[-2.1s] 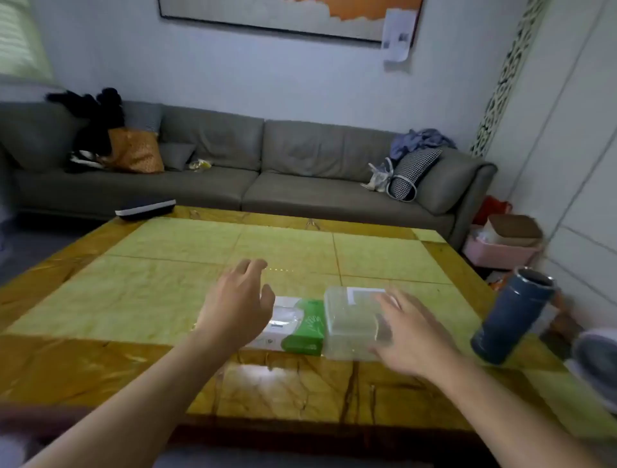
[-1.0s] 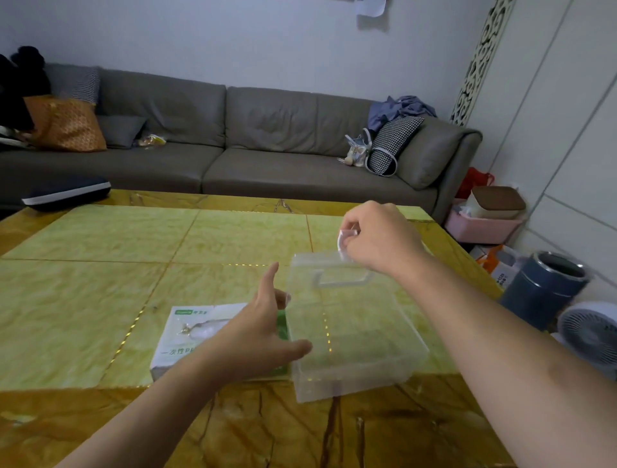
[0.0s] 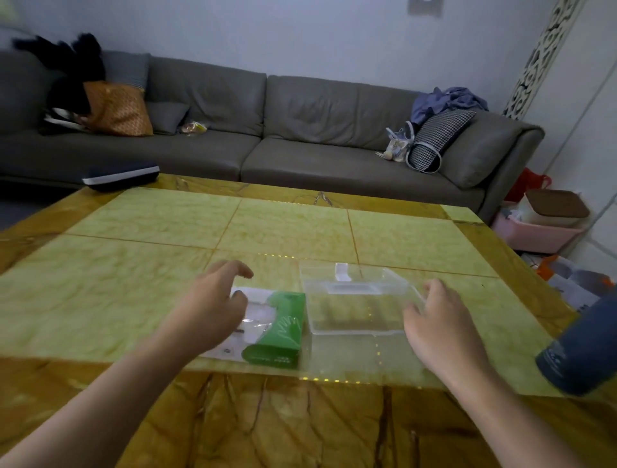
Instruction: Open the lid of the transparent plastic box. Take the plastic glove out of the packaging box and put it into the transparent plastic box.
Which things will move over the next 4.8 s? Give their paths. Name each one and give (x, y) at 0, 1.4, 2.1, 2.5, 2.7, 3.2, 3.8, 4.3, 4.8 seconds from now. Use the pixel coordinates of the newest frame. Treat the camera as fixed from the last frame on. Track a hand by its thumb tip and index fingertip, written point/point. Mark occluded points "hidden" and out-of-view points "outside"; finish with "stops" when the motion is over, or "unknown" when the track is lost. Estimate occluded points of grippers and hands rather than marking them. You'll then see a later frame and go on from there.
white and green glove carton: (247, 326) (239, 347) (236, 346) (232, 351) (232, 353) (232, 355) (223, 348) (217, 342) (217, 342)
clear plastic glove: hidden (235, 302) (237, 295) (230, 310) (229, 305) (228, 306) (244, 297) (257, 258) (315, 266)
left hand: (241, 289)/(253, 270) (236, 323)/(229, 314) (230, 322)/(229, 317) (208, 314)/(223, 310) (212, 318)/(221, 314) (199, 318)/(214, 301) (183, 313)/(201, 299) (211, 210)/(266, 254) (287, 269)/(288, 270)
right hand: (410, 302)/(424, 283) (239, 278)/(235, 280) (248, 271)/(248, 285) (225, 295)/(245, 304) (214, 319)/(236, 323) (239, 317)/(246, 323) (273, 287)/(267, 290) (284, 246)/(284, 251) (354, 242)/(342, 254)

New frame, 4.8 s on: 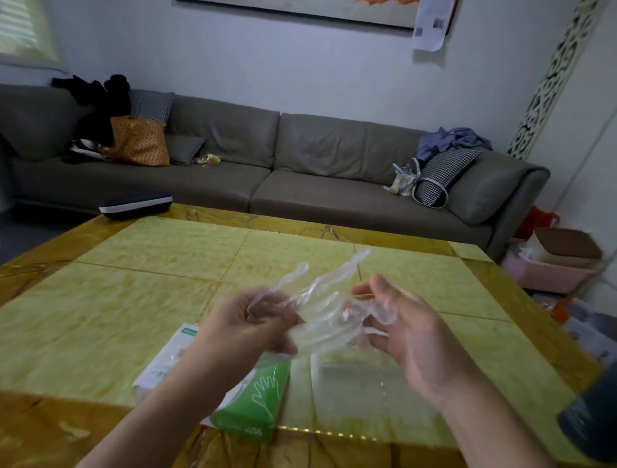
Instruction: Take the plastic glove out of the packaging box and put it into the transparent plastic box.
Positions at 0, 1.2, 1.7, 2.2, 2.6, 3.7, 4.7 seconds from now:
clear plastic glove: (323, 311) (334, 300) (328, 305) (334, 326) (341, 340) (321, 351) (313, 377)
left hand: (294, 313)/(295, 313) (268, 299)/(275, 302) (252, 294)/(257, 285) (260, 321)/(268, 320) (287, 304)/(285, 332) (264, 298)/(281, 326) (247, 266)/(296, 325)
right hand: (364, 289)/(351, 298) (357, 311)/(353, 318) (352, 311)/(354, 320) (357, 321)/(355, 318) (355, 323)/(347, 291) (364, 355)/(338, 309) (350, 383)/(306, 328)

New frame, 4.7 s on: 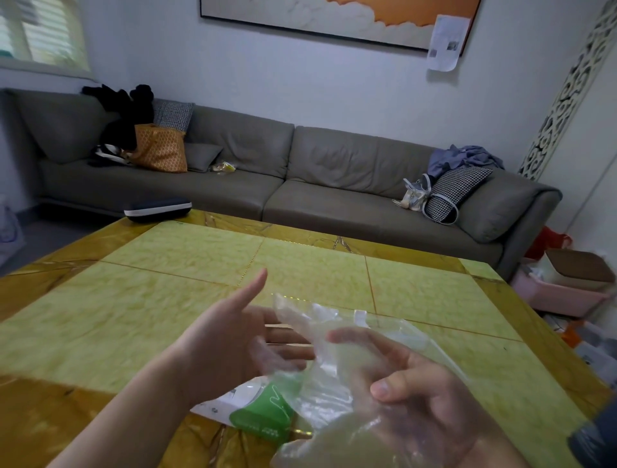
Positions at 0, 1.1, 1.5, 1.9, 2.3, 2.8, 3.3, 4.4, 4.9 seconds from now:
clear plastic glove: (333, 381) (329, 363) (375, 329) (379, 366) (386, 389) (408, 433) (409, 448) outside outside
left hand: (274, 274)/(316, 332) (275, 278)/(278, 295) (315, 290)/(312, 270) (390, 384)/(378, 389) (395, 414)/(398, 405) (415, 432)/(390, 420) (428, 459)/(405, 445) (384, 449)/(393, 460) (383, 451)/(368, 467)
right hand: (368, 388)/(326, 335) (375, 344)/(380, 344) (441, 313)/(434, 320) (424, 359)/(425, 371) (432, 401)/(427, 411) (447, 401)/(442, 403) (445, 405)/(442, 404) (401, 453)/(405, 438) (395, 444)/(406, 409)

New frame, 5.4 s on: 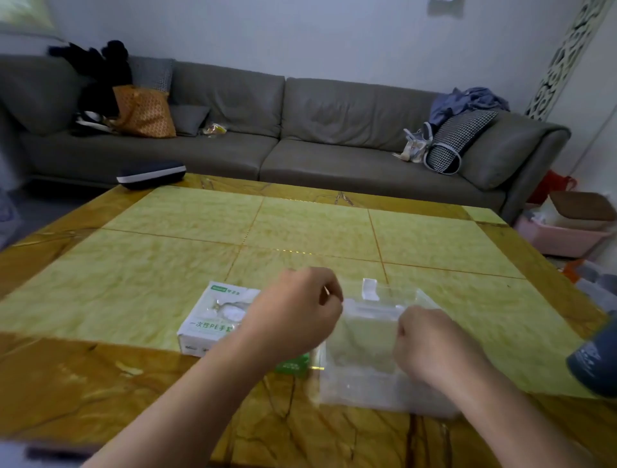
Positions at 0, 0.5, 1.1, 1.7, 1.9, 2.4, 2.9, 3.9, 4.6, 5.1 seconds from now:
white and green glove carton: (241, 326) (241, 326) (255, 339) (257, 340) (259, 342) (257, 340) (260, 342) (265, 330) (266, 339) (265, 342)
clear plastic glove: hidden hidden (263, 311) (257, 307) (260, 306) (250, 312) (254, 309) (261, 284) (257, 288) (254, 287)
left hand: (332, 296)/(342, 303) (250, 308)/(256, 311) (260, 303)/(256, 301) (259, 328)/(256, 308) (259, 328)/(254, 310) (225, 319)/(249, 301) (221, 318)/(238, 297) (230, 303)/(235, 284) (260, 319)/(247, 298) (256, 318)/(258, 307)
right hand: (416, 343)/(408, 348) (353, 304)/(338, 309) (276, 309)/(270, 311) (260, 291)/(260, 302) (266, 281)/(267, 296) (264, 309)/(262, 313) (275, 313)/(270, 309) (285, 265)/(289, 270) (272, 255)/(271, 265) (262, 246)/(262, 255)

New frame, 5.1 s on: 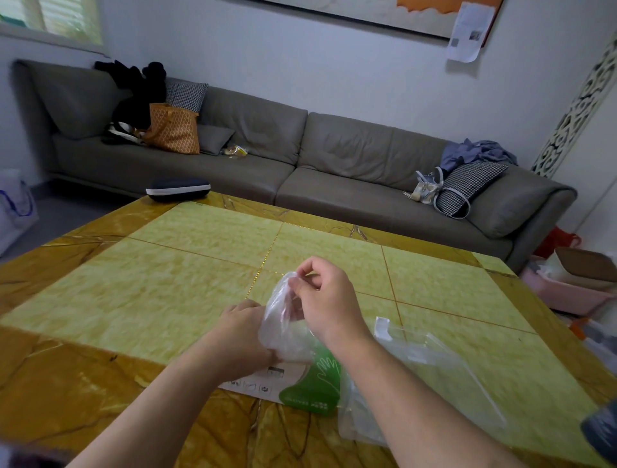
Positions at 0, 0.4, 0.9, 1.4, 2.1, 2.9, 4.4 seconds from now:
clear plastic glove: (284, 317) (286, 323) (288, 309) (327, 276) (372, 305) (399, 379) (430, 364)
left hand: (280, 346)/(282, 335) (274, 351)/(280, 336) (275, 358)/(274, 347) (318, 303)/(315, 270) (327, 273)/(340, 282) (389, 340)/(384, 351) (406, 362)/(408, 371)
right hand: (296, 277)/(295, 285) (276, 316)/(295, 316) (314, 299)/(303, 299) (333, 300)/(333, 286) (404, 310)/(406, 316) (412, 309)/(418, 313) (463, 342)/(466, 350)

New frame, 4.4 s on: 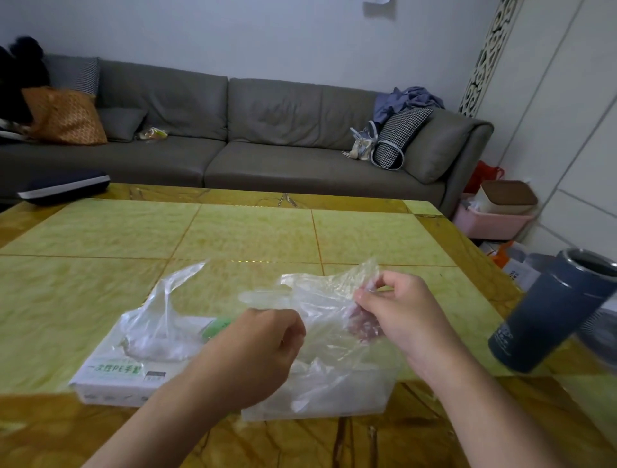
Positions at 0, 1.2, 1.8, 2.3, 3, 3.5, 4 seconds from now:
clear plastic glove: (323, 323) (328, 382) (337, 378) (315, 383) (311, 401) (268, 398) (268, 398)
left hand: (299, 327)/(304, 336) (307, 331)/(323, 334) (324, 396)/(336, 359) (309, 390)/(325, 377) (299, 388)/(291, 382) (222, 291)/(230, 300) (150, 311)/(150, 317)
right hand: (360, 293)/(363, 300) (370, 354)/(361, 360) (378, 359)/(375, 363) (326, 382)/(334, 388) (328, 398)/(322, 362) (323, 353)/(316, 359) (301, 332)/(297, 343)

